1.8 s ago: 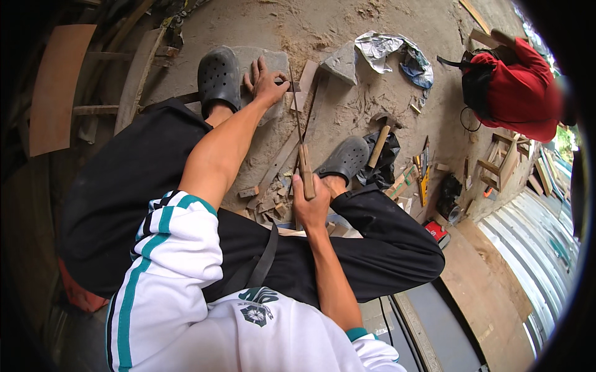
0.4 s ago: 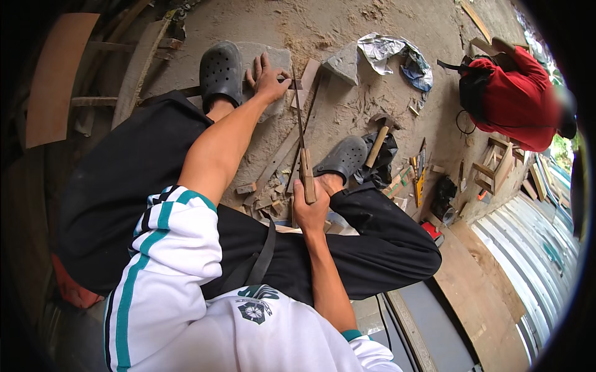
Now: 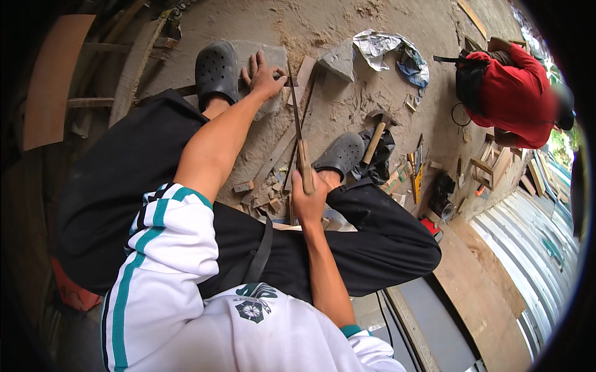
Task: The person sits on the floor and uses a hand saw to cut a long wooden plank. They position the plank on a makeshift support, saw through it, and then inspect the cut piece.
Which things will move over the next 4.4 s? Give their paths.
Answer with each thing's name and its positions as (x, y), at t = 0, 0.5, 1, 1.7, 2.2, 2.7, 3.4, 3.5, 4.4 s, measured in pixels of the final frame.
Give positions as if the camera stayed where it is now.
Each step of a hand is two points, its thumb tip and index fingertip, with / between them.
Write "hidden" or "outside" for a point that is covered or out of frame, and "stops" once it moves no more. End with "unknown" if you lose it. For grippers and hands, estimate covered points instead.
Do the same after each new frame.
hand saw with wooden handle: (299, 135) (295, 118) (299, 143) (298, 142) (299, 119) (299, 125) (298, 135) (299, 138) (297, 117)
right hand: (294, 170)/(298, 176) (290, 162)/(293, 165) (294, 176)/(297, 181) (293, 180)/(296, 185) (295, 161)/(298, 168) (290, 163)/(298, 164) (291, 169)/(299, 181) (292, 171)/(299, 183) (293, 162)/(295, 167)

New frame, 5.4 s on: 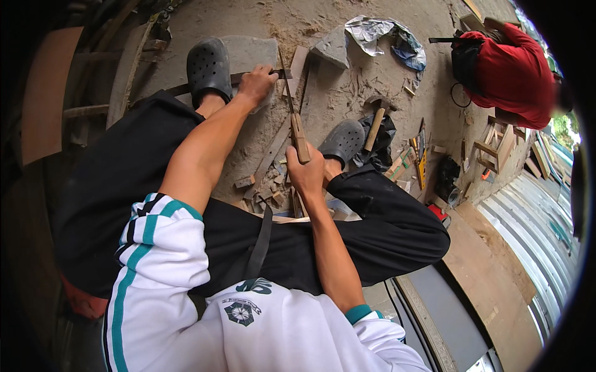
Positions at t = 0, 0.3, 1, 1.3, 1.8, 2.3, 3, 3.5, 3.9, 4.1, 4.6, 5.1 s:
hand saw with wooden handle: (292, 110) (294, 126) (290, 115) (291, 123) (295, 133) (294, 132) (296, 130) (292, 126) (292, 125) (290, 126) (290, 122) (294, 140)
right hand: (292, 157)/(294, 161) (294, 167)/(296, 171) (291, 163)/(294, 169) (292, 170)/(295, 173) (295, 172)/(298, 177) (293, 174)/(294, 174) (296, 174)/(299, 176) (303, 166)/(298, 180) (303, 164)/(299, 173) (300, 166)/(297, 174) (298, 163)/(296, 171) (304, 174)/(300, 185)

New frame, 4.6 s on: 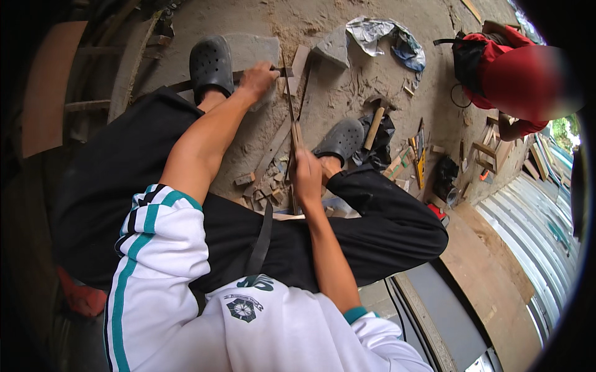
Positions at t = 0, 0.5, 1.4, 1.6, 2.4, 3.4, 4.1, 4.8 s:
hand saw with wooden handle: (292, 117) (296, 136) (294, 128) (293, 108) (293, 125) (294, 112) (293, 121) (293, 128)
right hand: (300, 158)/(297, 166) (305, 169)/(301, 180) (303, 163)/(298, 174) (301, 158)/(298, 166) (298, 163)/(294, 173) (299, 154)/(293, 161) (300, 163)/(296, 173) (300, 162)/(296, 173)

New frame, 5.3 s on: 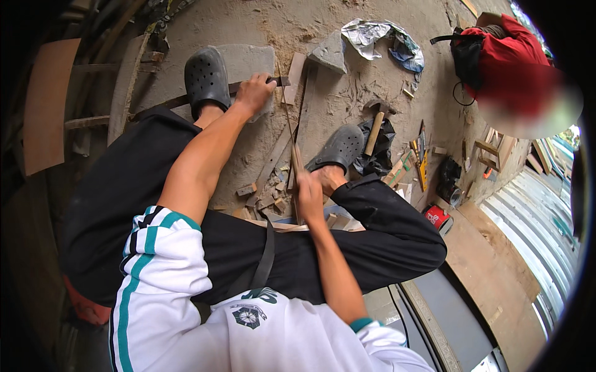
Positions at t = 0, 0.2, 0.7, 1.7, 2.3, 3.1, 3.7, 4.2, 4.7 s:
hand saw with wooden handle: (292, 137) (293, 146) (292, 129) (333, 143) (339, 123) (363, 81) (309, 72) (297, 61) (304, 61)
thin dark wood strip: (183, 100) (182, 101) (182, 100) (182, 100) (288, 28) (268, 99) (248, 82) (223, 72) (236, 70)
left hand: (268, 89)/(272, 86) (267, 88)/(272, 85) (270, 88)/(274, 84) (277, 89)/(273, 76) (307, 33)/(302, 18) (194, 46)/(224, 63) (191, 41)/(233, 61) (146, 56)/(187, 57) (156, 48)/(200, 54)
right hand: (303, 177)/(300, 188) (304, 179)/(302, 191) (301, 171)/(299, 182) (343, 188)/(335, 200) (336, 171)/(330, 179) (290, 135)/(317, 119) (279, 132)/(294, 126) (292, 117)/(303, 111) (293, 117)/(306, 112)

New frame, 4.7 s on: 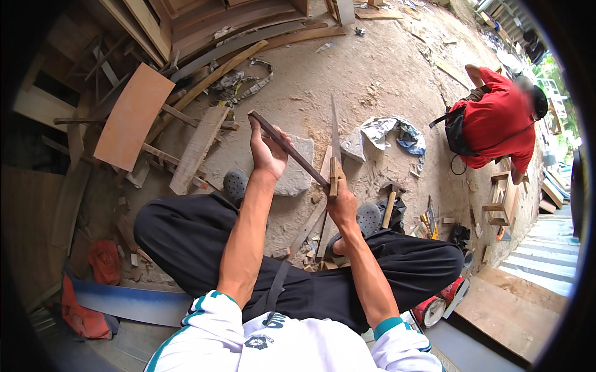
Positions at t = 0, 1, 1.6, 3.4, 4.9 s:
hand saw with wooden handle: (335, 149) (346, 146) (329, 141) (329, 105) (329, 105)
thin dark wood strip: (291, 151) (294, 161) (294, 166) (311, 131) (311, 131)
long brown wooden plank: (287, 39) (287, 39) (287, 39) (287, 39) (285, 19)
left hand: (247, 119)/(274, 132) (243, 137)/(257, 145) (235, 154)/(253, 154) (292, 98)/(267, 83) (298, 94)/(279, 93)
right hand: (326, 189)/(336, 186) (341, 184)/(352, 175) (344, 178)/(355, 167) (304, 62)/(305, 56) (320, 14)/outside

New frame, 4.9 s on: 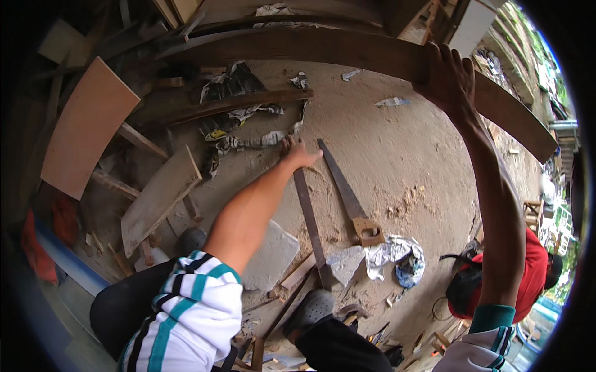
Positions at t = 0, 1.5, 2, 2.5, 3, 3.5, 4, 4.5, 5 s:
long brown wooden plank: (363, 50) hidden (40, 273) (94, 265) (155, 242) (161, 238) (163, 234) (174, 231) (180, 225)
left hand: (321, 157)/(300, 136) (27, 270)/(61, 226) (43, 299)/(31, 270) (50, 275)/(61, 241) (134, 242)/(140, 234) (146, 245)/(152, 242) (163, 266)/(175, 276) (181, 246)/(162, 220) (177, 246)/(161, 219)
right hand: (422, 77)/(428, 45) (264, 361)/(378, 366) (154, 336)/(148, 297) (188, 276)/(190, 277) (244, 223)/(239, 193) (222, 208)/(215, 175) (215, 211)/(211, 174) (215, 218)/(212, 178) (218, 216)/(212, 177)

